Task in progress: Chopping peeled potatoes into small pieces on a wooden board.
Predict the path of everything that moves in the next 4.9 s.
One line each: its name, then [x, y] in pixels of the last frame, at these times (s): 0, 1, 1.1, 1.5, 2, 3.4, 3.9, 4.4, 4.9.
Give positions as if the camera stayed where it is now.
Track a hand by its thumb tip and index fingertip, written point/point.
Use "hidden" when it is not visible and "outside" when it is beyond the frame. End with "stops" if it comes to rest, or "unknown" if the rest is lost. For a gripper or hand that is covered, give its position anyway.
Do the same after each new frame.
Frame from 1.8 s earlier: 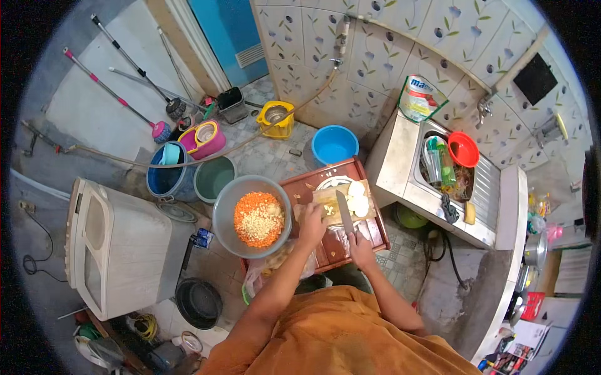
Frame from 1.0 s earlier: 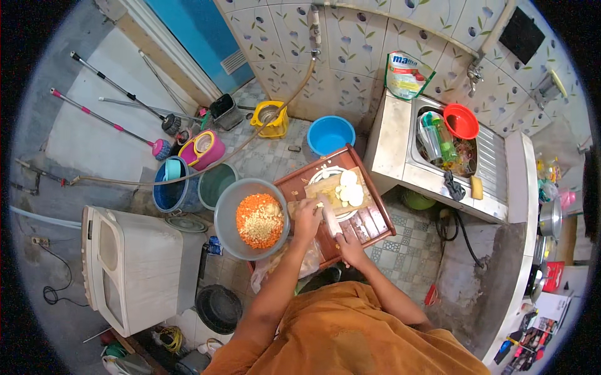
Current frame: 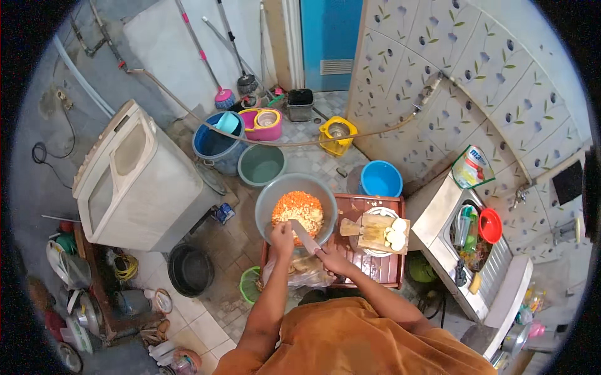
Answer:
kitchen knife: [308, 241] [400, 268] [399, 265] [394, 257] [398, 254] [407, 258] [385, 248] [351, 250] [321, 241]
small potato slices: hidden hidden hidden hidden hidden [381, 221] [349, 222] [318, 229] [294, 234]
left hand: [290, 222]/[290, 225] [378, 239]/[387, 228] [377, 237]/[384, 230] [370, 234]/[370, 230] [358, 233]/[360, 229] [381, 228]/[386, 223] [349, 221]/[347, 219] [317, 229]/[315, 228] [301, 228]/[300, 227]
right hand: [315, 249]/[316, 256] [398, 275]/[393, 282] [397, 274]/[391, 281] [395, 270]/[389, 278] [399, 266]/[392, 274] [407, 272]/[401, 277] [387, 268]/[389, 261] [350, 266]/[352, 266] [328, 254]/[323, 254]

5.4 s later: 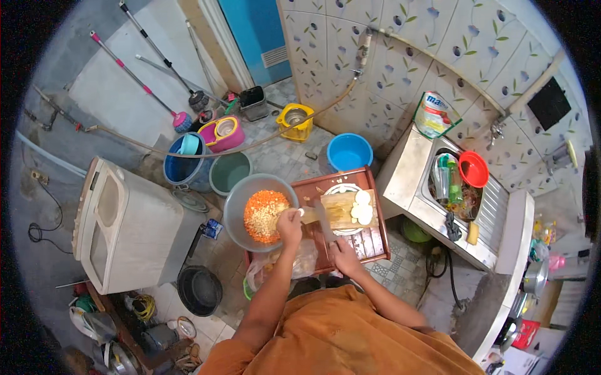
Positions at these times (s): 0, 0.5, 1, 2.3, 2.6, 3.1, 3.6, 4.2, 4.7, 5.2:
kitchen knife: [326, 227] [343, 223] [345, 218] [338, 222] [337, 227] [336, 225] [334, 226] [343, 223] [353, 233] [356, 237]
small potato slices: [300, 213] [331, 206] [332, 214] stops
left hand: [299, 212]/[297, 211] [328, 212]/[329, 206] [330, 213]/[328, 211] [327, 214]/[326, 214] [327, 216]/[326, 215] [326, 214]/[326, 215] [325, 215]/[324, 215] [332, 217]/[329, 207] [335, 216]/[336, 207] [328, 215]/[333, 209]
right hand: [333, 242]/[332, 237] [347, 239]/[349, 239] [349, 237]/[351, 235] [339, 240]/[343, 237] [340, 246]/[344, 239] [342, 247]/[342, 243] [337, 247]/[339, 241] [343, 244]/[346, 242] [354, 251]/[357, 244] [357, 258]/[358, 254]

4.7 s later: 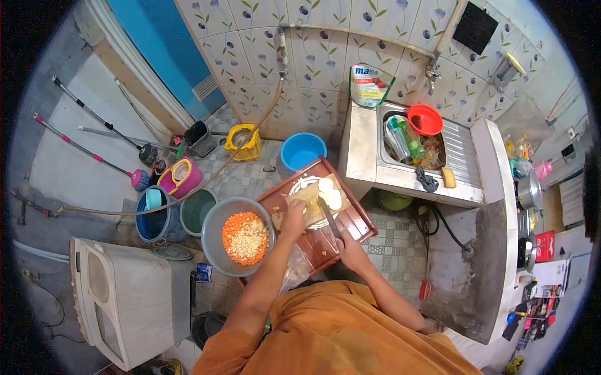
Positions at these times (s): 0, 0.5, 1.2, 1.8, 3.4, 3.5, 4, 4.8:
kitchen knife: [332, 222] [336, 225] [330, 224] [332, 222] [311, 213] [308, 213] [312, 218] [311, 218]
left hand: [309, 214]/[307, 205] [302, 215]/[304, 207] [297, 209]/[296, 207] [299, 212]/[297, 209] [304, 214]/[302, 213] [303, 213]/[301, 213] [302, 215]/[300, 216] [298, 216]/[297, 215]
right hand: [339, 239]/[340, 231] [344, 244]/[345, 240] [341, 243]/[343, 241] [343, 240]/[345, 237] [330, 232]/[330, 229] [328, 230]/[326, 224] [327, 235]/[328, 232] [326, 235]/[327, 231]

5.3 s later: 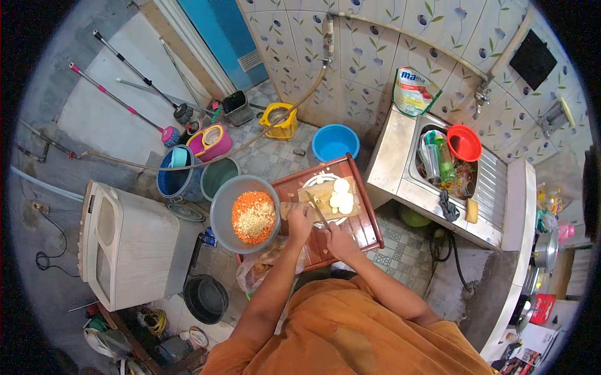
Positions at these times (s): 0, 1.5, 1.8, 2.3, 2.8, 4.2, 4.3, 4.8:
kitchen knife: [319, 214] [269, 226] [333, 218] [299, 226] [275, 235] [349, 223] [337, 223] [317, 226]
small potato slices: [313, 204] [251, 223] hidden hidden hidden hidden hidden hidden
stack of round potato slices: [341, 186] [341, 186] [341, 186] [341, 186] [341, 186] [310, 187] [298, 193] [267, 230]
left hand: [311, 208]/[308, 206] [247, 219]/[245, 219] [260, 220]/[259, 220] [280, 218]/[281, 219] [252, 219]/[251, 217] [312, 186]/[308, 183] [297, 191]/[294, 189] [262, 228]/[263, 225]
right hand: [328, 232]/[331, 230] [280, 238]/[284, 238] [333, 235]/[337, 236] [302, 242]/[307, 243] [282, 247]/[288, 247] [355, 243]/[357, 238] [346, 243]/[349, 232] [319, 244]/[324, 240]

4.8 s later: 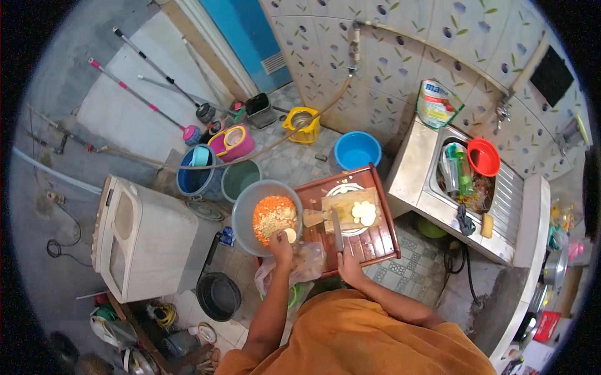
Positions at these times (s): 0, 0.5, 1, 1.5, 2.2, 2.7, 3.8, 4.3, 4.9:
kitchen knife: [338, 234] [288, 240] [354, 229] [351, 225] [346, 218] [347, 224] [355, 244] [347, 225] [346, 224]
stack of round potato slices: [288, 235] [268, 239] [327, 219] [338, 214] stops
left hand: [284, 232]/[284, 230] [268, 239]/[265, 227] [325, 218]/[325, 212] [337, 218]/[336, 207] [336, 213]/[334, 205] [335, 213]/[333, 207] stops
right hand: [339, 252]/[344, 248] [299, 254]/[300, 248] [356, 250]/[359, 244] [356, 243]/[358, 238] [355, 244]/[354, 238] [357, 248]/[356, 244] [365, 265]/[364, 255] [347, 245]/[351, 224] [358, 254]/[355, 225]

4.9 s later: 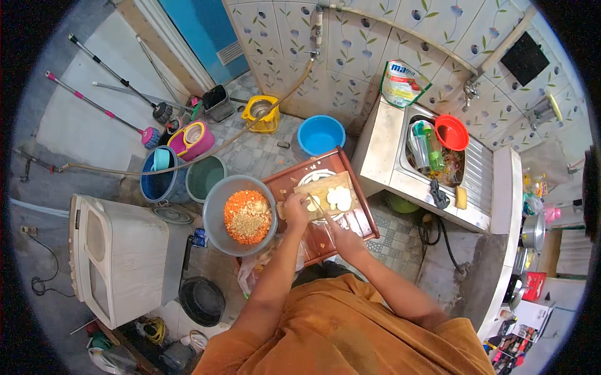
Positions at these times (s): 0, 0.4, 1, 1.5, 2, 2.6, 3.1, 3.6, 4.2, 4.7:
kitchen knife: [322, 211] [324, 216] [336, 235] [333, 223] [320, 215] [321, 215] [322, 222] [324, 221] [319, 214] [321, 216]
right hand: [338, 239]/[331, 212] [339, 239]/[331, 216] [342, 255]/[336, 230] [337, 242]/[335, 220] [327, 235]/[325, 213] [326, 239]/[326, 215] [336, 253]/[333, 227] [335, 247]/[331, 226] [326, 234]/[322, 211] [330, 237]/[325, 213]

